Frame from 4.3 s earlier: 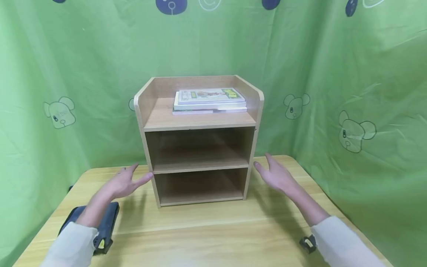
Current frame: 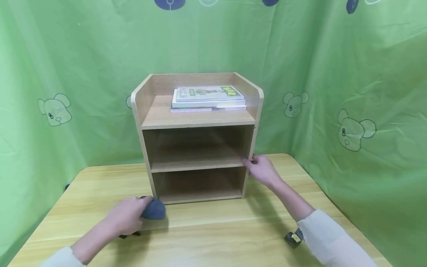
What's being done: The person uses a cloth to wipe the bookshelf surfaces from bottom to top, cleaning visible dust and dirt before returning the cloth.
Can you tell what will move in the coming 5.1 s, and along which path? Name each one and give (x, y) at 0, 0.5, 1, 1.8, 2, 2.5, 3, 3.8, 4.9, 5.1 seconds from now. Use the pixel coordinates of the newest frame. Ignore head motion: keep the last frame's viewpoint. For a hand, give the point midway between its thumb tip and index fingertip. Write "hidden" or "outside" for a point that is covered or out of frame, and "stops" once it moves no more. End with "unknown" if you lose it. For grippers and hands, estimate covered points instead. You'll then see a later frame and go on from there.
dark blue cleaning cloth: (141, 214) (186, 195) (174, 203) (201, 198) (215, 197) (222, 200) (191, 202) (195, 196) (205, 202) (188, 201)
left hand: (157, 209) (202, 191) (191, 203) (219, 200) (233, 199) (242, 202) (209, 201) (213, 195) (222, 201) (206, 200)

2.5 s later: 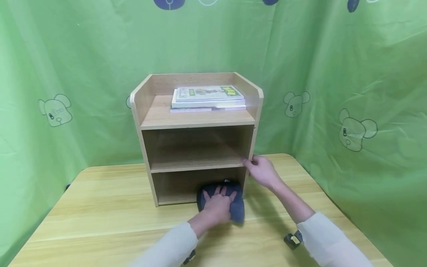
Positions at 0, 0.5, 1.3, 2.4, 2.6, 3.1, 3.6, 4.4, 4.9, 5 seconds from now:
dark blue cleaning cloth: (222, 200) (191, 203) (195, 196) (204, 202) (188, 202) (185, 198) (222, 198) (238, 193) (242, 187) (242, 188)
left hand: (243, 202) (209, 202) (213, 195) (222, 202) (206, 200) (202, 197) (237, 198) (250, 187) (251, 180) (250, 180)

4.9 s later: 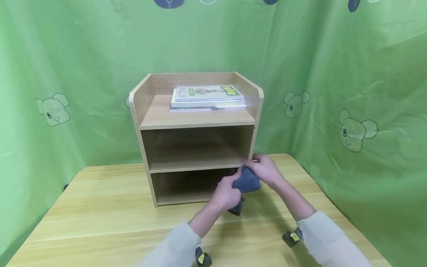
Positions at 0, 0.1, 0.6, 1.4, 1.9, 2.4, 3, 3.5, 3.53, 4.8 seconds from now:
dark blue cleaning cloth: (242, 187) (242, 188) (240, 189) (237, 200) (245, 188) (246, 188) (237, 191) (234, 196) (234, 196) (191, 204)
left hand: (250, 180) (250, 181) (250, 184) (248, 197) (251, 183) (252, 181) (248, 186) (247, 193) (247, 193) (213, 205)

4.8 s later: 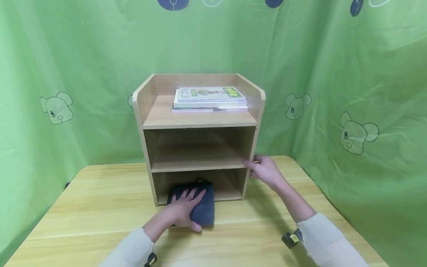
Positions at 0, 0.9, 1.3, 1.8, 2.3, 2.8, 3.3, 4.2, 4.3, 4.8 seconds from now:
dark blue cleaning cloth: (191, 204) (191, 205) (191, 205) (191, 205) (191, 205) (191, 205) (191, 205) (176, 202) (173, 203) (161, 197)
left hand: (213, 205) (159, 145) (166, 162) (163, 168) (162, 168) (163, 168) stops
right hand: (255, 160) (256, 161) (255, 161) (256, 161) (256, 173) (215, 196) (199, 206) (187, 204) (184, 204) (177, 195)

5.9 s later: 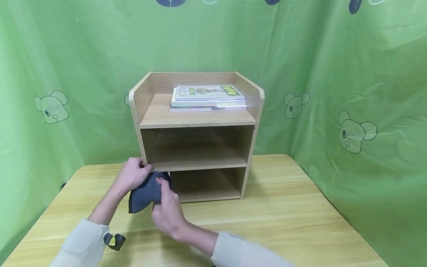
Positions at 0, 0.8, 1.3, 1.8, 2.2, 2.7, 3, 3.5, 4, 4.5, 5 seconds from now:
dark blue cleaning cloth: (149, 190) (158, 197) (162, 211) (155, 192) (148, 190) (148, 192) (156, 203) (161, 213) (176, 210) (198, 203) (198, 203)
right hand: (171, 189) (173, 198) (174, 210) (174, 190) (169, 184) (170, 188) (173, 204) (176, 212) (191, 205) (211, 201) (213, 201)

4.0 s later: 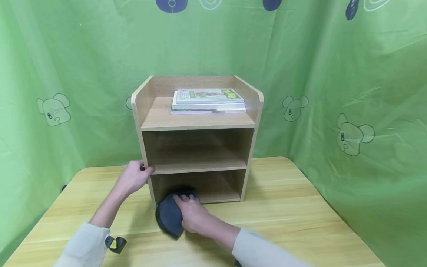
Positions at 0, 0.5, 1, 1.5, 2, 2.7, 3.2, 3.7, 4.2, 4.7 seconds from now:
dark blue cleaning cloth: (176, 211) (198, 205) (198, 205) (199, 205) (199, 205) (199, 206) (201, 198) (212, 165) (222, 167) (215, 167)
left hand: (164, 169) (163, 170) (163, 170) (163, 170) (168, 171) (166, 177) stops
right hand: (191, 207) (211, 203) (213, 203) (214, 205) (213, 204) (213, 204) (218, 191) (232, 160) (240, 161) (225, 166)

